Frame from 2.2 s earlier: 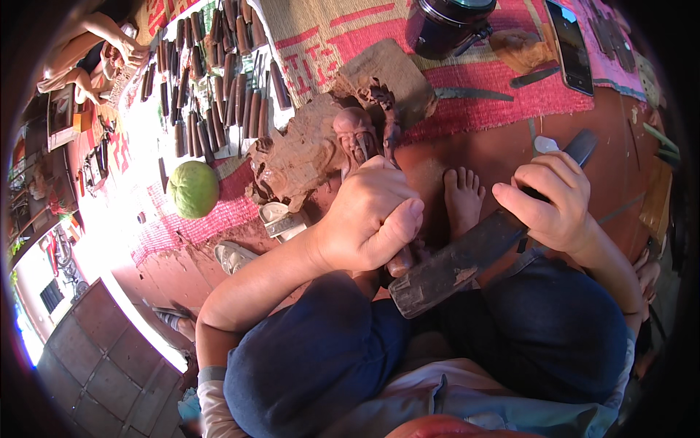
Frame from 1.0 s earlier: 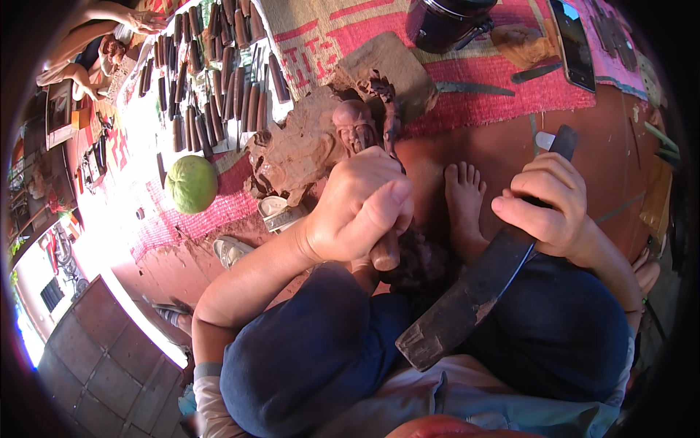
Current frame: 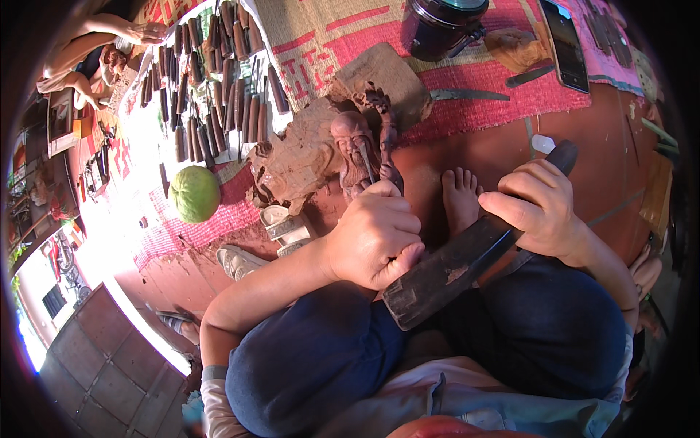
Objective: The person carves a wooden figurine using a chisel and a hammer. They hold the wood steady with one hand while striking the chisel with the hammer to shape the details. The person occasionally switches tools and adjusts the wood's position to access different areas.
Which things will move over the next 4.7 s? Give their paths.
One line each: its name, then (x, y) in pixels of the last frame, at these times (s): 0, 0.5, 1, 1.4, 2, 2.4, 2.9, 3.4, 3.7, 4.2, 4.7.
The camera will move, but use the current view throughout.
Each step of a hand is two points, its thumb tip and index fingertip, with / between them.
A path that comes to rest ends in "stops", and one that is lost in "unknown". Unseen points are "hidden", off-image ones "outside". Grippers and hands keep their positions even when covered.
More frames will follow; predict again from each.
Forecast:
dark flat wooden mallet: (482, 243) (504, 267) (509, 242) (501, 229) (490, 238) (488, 240) (493, 248) (499, 253) (487, 249) (490, 244) (485, 242)
left hand: (417, 252)/(395, 250) (414, 231)/(393, 243) (419, 184)/(407, 216) (417, 233)/(391, 239) (427, 247)/(406, 248) (425, 251)/(400, 253) (420, 245)/(399, 250) (403, 214)/(389, 239) (408, 221)/(391, 241) (420, 235)/(394, 243) (420, 234)/(396, 244)
right hand: (493, 202)/(484, 197) (495, 207)/(492, 211) (514, 197)/(515, 181) (510, 193)/(506, 180) (500, 205)/(493, 195) (498, 207)/(492, 196) (498, 209)/(491, 207) (503, 198)/(497, 193) (496, 199)/(493, 196) stops

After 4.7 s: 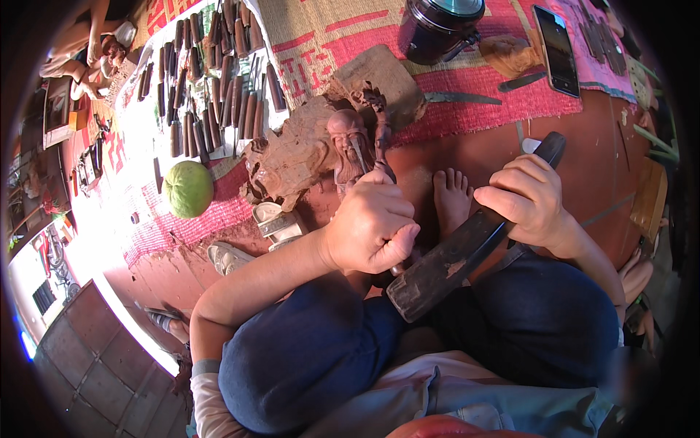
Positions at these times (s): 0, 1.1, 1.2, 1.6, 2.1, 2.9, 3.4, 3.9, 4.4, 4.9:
wooden-handled carving chisel: (377, 206) (374, 202) (377, 200) (377, 206) (382, 204) (381, 202) (397, 199) (406, 222) (311, 120) (335, 127)
dark flat wooden mallet: (477, 237) (477, 229) (477, 232) (486, 251) (490, 247) (480, 234) (488, 234) (496, 230) (487, 127) (476, 107)
left hand: (413, 228)/(389, 238) (414, 237)/(391, 245) (416, 238)/(393, 245) (408, 229)/(386, 239) (412, 217)/(389, 232) (417, 236)/(393, 238) (434, 199)/(410, 216) (454, 234)/(425, 244) (335, 135)/(297, 91) (346, 141)/(335, 93)
right hand: (487, 199)/(483, 195) (486, 198)/(481, 194) (486, 200)/(479, 195) (485, 206)/(482, 208) (489, 199)/(486, 207) (486, 197)/(482, 198) (496, 191)/(493, 189) (498, 194)/(499, 185) (500, 170)/(498, 134) (495, 164)/(505, 103)

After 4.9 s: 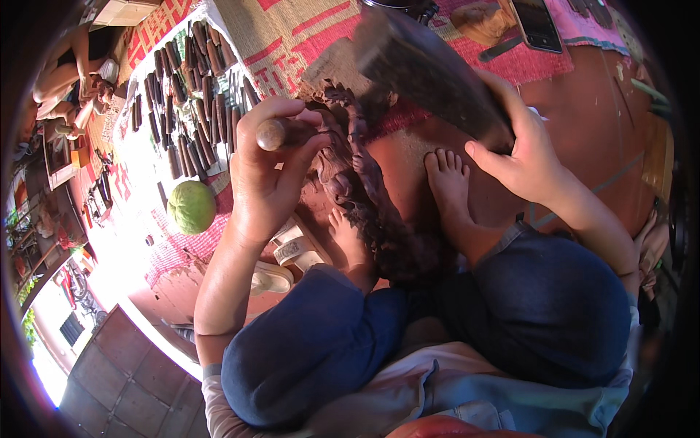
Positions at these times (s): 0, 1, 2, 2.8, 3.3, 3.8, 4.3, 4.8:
wooden-handled carving chisel: (295, 134) (323, 107) (266, 122) (358, 193) (353, 195) (366, 187) (370, 180) (368, 191)
dark flat wooden mallet: (440, 83) (406, 63) (408, 84) (461, 219) (459, 221) (487, 217) (478, 206) (473, 211)
left hand: (312, 144)/(285, 103) (360, 136)/(333, 96) (300, 132)/(264, 90) (403, 253)/(382, 241) (398, 233)/(374, 233) (405, 180)/(386, 202) (425, 232)/(396, 229) (414, 207)/(391, 216)
right hand: (473, 140)/(469, 73) (478, 110)/(433, 34) (476, 110)/(435, 45) (457, 190)/(447, 173) (457, 188)/(449, 173) (476, 167)/(480, 153) (474, 175)/(475, 157) (467, 184)/(470, 158)

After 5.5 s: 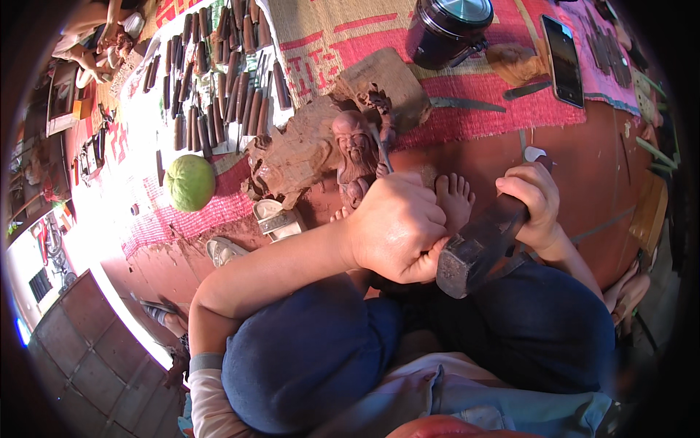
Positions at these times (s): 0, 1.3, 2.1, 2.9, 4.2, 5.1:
wooden-handled carving chisel: (399, 195) (402, 199) (371, 209) (371, 206) (385, 209) (431, 176)
dark flat wooden mallet: (492, 230) (499, 236) (474, 246) (475, 228) (483, 233) (516, 184)
left hand: (440, 242)/(416, 238) (435, 258)/(414, 253) (401, 228)/(379, 235) (398, 259)/(381, 250) (434, 238)/(410, 242) (461, 190)/(479, 160)
right hand: (488, 209)/(502, 181) (492, 206)/(502, 186) (477, 204)/(468, 209) (472, 203)/(473, 189) (478, 208)/(480, 191) (483, 197)/(489, 174)

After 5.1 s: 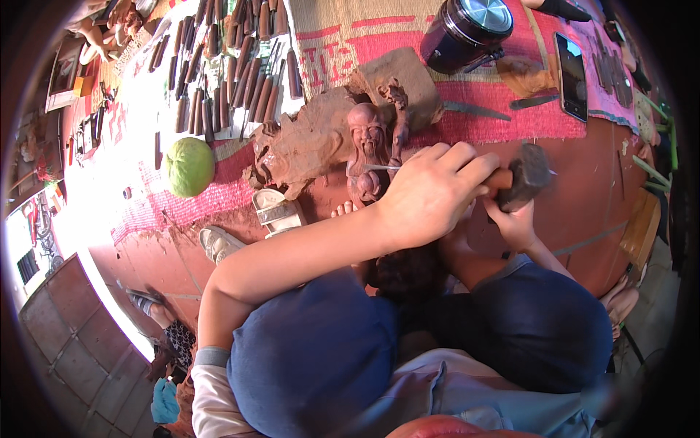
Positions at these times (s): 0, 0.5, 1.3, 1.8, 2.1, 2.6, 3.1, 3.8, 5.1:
wooden-handled carving chisel: (443, 173) (437, 145) (437, 143) (437, 149) (440, 148) (439, 152) (442, 147) (442, 149) (311, 132)
dark flat wooden mallet: (518, 188) (511, 176) (517, 181) (521, 185) (514, 187) (525, 182) (523, 185) (508, 177) (480, 188)
left hand: (470, 189)/(490, 161) (476, 170)/(489, 147) (475, 169)/(489, 146) (473, 176)/(487, 154) (474, 173)/(489, 150) (474, 177)/(491, 157) (475, 171)/(490, 147) (469, 163)/(490, 137) (338, 141)/(309, 110)
right hand: (485, 200)/(492, 178) (487, 198)/(497, 168) (492, 202)/(499, 177) (491, 204)/(502, 176) (492, 201)/(501, 184) (492, 199)/(504, 174) (493, 195)/(504, 173) (485, 196)/(495, 181) (470, 195)/(472, 173)

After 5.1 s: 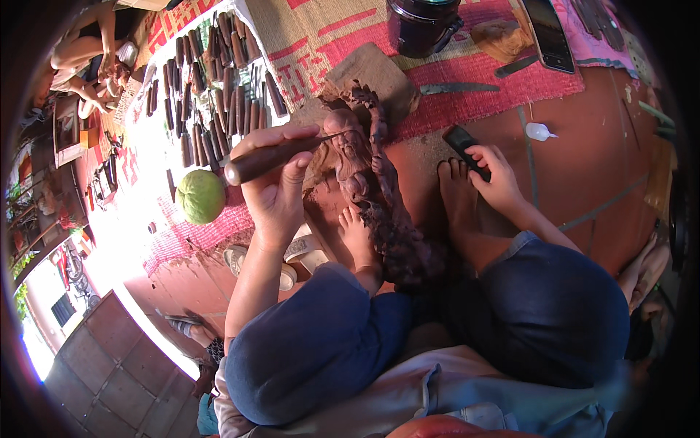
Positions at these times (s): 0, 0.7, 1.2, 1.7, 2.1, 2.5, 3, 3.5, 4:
wooden-handled carving chisel: (280, 153) (302, 156) (290, 131) (310, 133) (334, 103) (305, 111) (323, 139) (327, 148) (308, 129)
left hand: (307, 156)/(274, 135) (333, 153)/(308, 129) (313, 139)/(284, 109) (341, 143)/(326, 107) (351, 117)/(338, 85) (334, 126)/(317, 89) (355, 153)/(342, 120) (357, 160)/(345, 128) (338, 141)/(321, 111)
right hand: (474, 175)/(471, 153) (470, 184)/(462, 166) stops

